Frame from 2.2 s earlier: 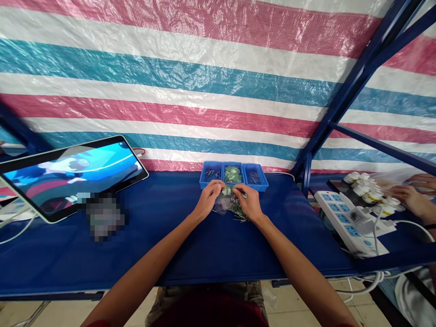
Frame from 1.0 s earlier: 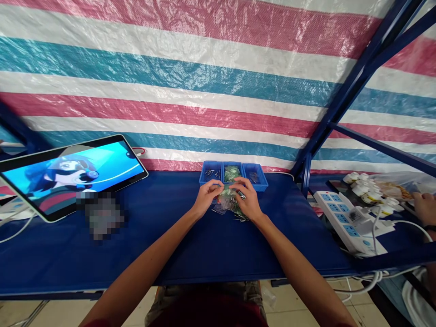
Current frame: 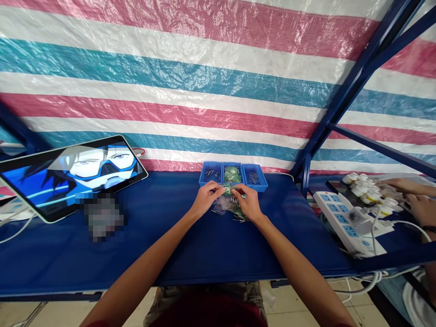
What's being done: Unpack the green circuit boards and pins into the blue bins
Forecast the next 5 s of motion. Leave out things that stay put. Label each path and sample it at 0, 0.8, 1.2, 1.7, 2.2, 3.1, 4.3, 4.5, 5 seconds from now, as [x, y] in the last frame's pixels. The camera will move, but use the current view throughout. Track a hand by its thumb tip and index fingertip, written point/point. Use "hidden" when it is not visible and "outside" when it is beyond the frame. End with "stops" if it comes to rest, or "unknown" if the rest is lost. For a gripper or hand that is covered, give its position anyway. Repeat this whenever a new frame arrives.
small green circuit board: [228, 189] [227, 190] [228, 190] [227, 189] [229, 191] [234, 171] hidden hidden hidden
left hand: [225, 188]/[220, 195] [225, 188]/[221, 180] [227, 191]/[224, 190] [221, 184]/[224, 191] [225, 190]/[224, 188] [217, 183]/[217, 187] [228, 221]/[233, 196] [229, 215]/[232, 195] [229, 212]/[232, 195]
right hand: [233, 190]/[231, 190] [236, 191]/[230, 188] [232, 191]/[231, 189] [233, 190]/[231, 191] [232, 190]/[233, 193] [235, 177]/[234, 168] [239, 221]/[237, 195] [237, 218]/[236, 195] [235, 218]/[236, 193]

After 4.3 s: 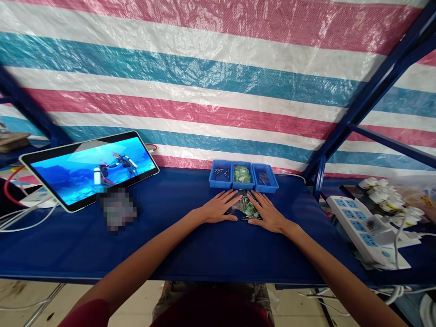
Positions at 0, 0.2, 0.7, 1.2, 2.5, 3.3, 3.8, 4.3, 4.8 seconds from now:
thin metal pin: hidden hidden hidden hidden hidden hidden hidden [240, 191] [240, 181]
left hand: [237, 220]/[243, 196] [239, 214]/[242, 195] [239, 212]/[242, 194] [239, 218]/[242, 195] [241, 214]/[240, 192] [232, 186]/[235, 188] [233, 188]/[235, 190] [233, 188]/[235, 189] [230, 181]/[233, 180]

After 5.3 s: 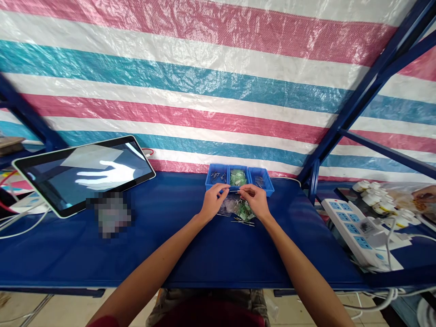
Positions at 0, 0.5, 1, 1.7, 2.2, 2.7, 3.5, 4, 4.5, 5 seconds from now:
left hand: [229, 189]/[231, 188] [230, 192]/[231, 194] [228, 189]/[230, 191] [230, 190]/[230, 195] [230, 191]/[231, 193] [230, 191]/[230, 195] [228, 189]/[231, 188] [233, 194]/[232, 188] [231, 191]/[230, 198] [233, 193]/[234, 193]
right hand: [240, 190]/[240, 191] [237, 190]/[237, 191] [237, 189]/[233, 191] [239, 192]/[236, 194] [240, 191]/[237, 192] [238, 192]/[235, 193] [240, 191]/[235, 191] [235, 196]/[232, 197] [238, 193]/[237, 196] [238, 193]/[236, 197]

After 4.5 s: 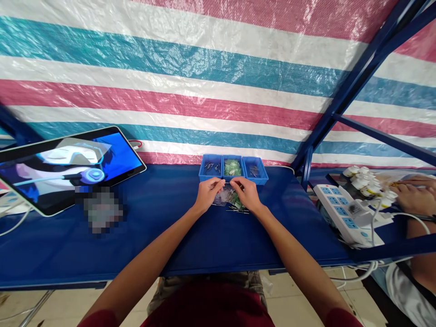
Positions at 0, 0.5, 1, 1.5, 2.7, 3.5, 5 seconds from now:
left hand: [225, 181]/[224, 188] [227, 183]/[228, 183] [225, 184]/[227, 182] [225, 184]/[225, 181] stops

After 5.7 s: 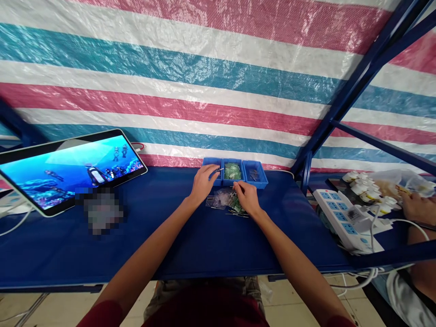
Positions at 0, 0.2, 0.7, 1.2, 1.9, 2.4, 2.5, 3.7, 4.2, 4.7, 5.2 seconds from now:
small clear plastic bag: hidden hidden hidden [223, 195] [228, 188] [226, 186] [229, 186] [246, 170] [252, 174] stops
left hand: [219, 175]/[220, 170] [218, 180]/[220, 177] [225, 209]/[228, 198] [224, 194]/[226, 196] [227, 186]/[225, 189] [223, 180]/[223, 184] [226, 185]/[227, 185] [218, 176]/[219, 190] [224, 198]/[224, 197] [227, 188]/[228, 187] [226, 186]/[226, 191]
right hand: [234, 183]/[233, 193] [235, 184]/[233, 192] [234, 188]/[233, 191] [235, 184]/[235, 191] [234, 186]/[230, 189] [232, 186]/[230, 189] [232, 187]/[230, 188] [247, 176]/[244, 176] [243, 181]/[242, 176] [229, 189]/[227, 191] [228, 191]/[231, 196]

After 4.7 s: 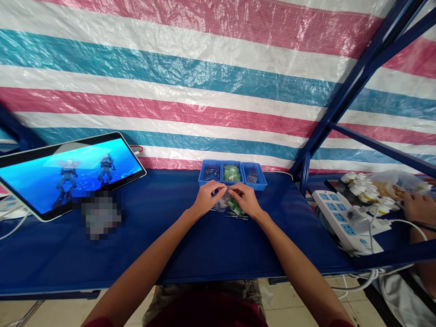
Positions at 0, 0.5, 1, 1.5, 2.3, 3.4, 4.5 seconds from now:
left hand: [227, 190]/[227, 189] [226, 188]/[226, 192] [226, 191]/[226, 192] [227, 187]/[224, 192] [228, 191]/[228, 186] [227, 188]/[225, 189] [223, 198]/[224, 198]
right hand: [229, 191]/[227, 193] [228, 192]/[231, 198] [229, 193]/[228, 196] [233, 192]/[226, 183] [232, 189]/[229, 190] [231, 189]/[230, 191] [237, 196]/[239, 197]

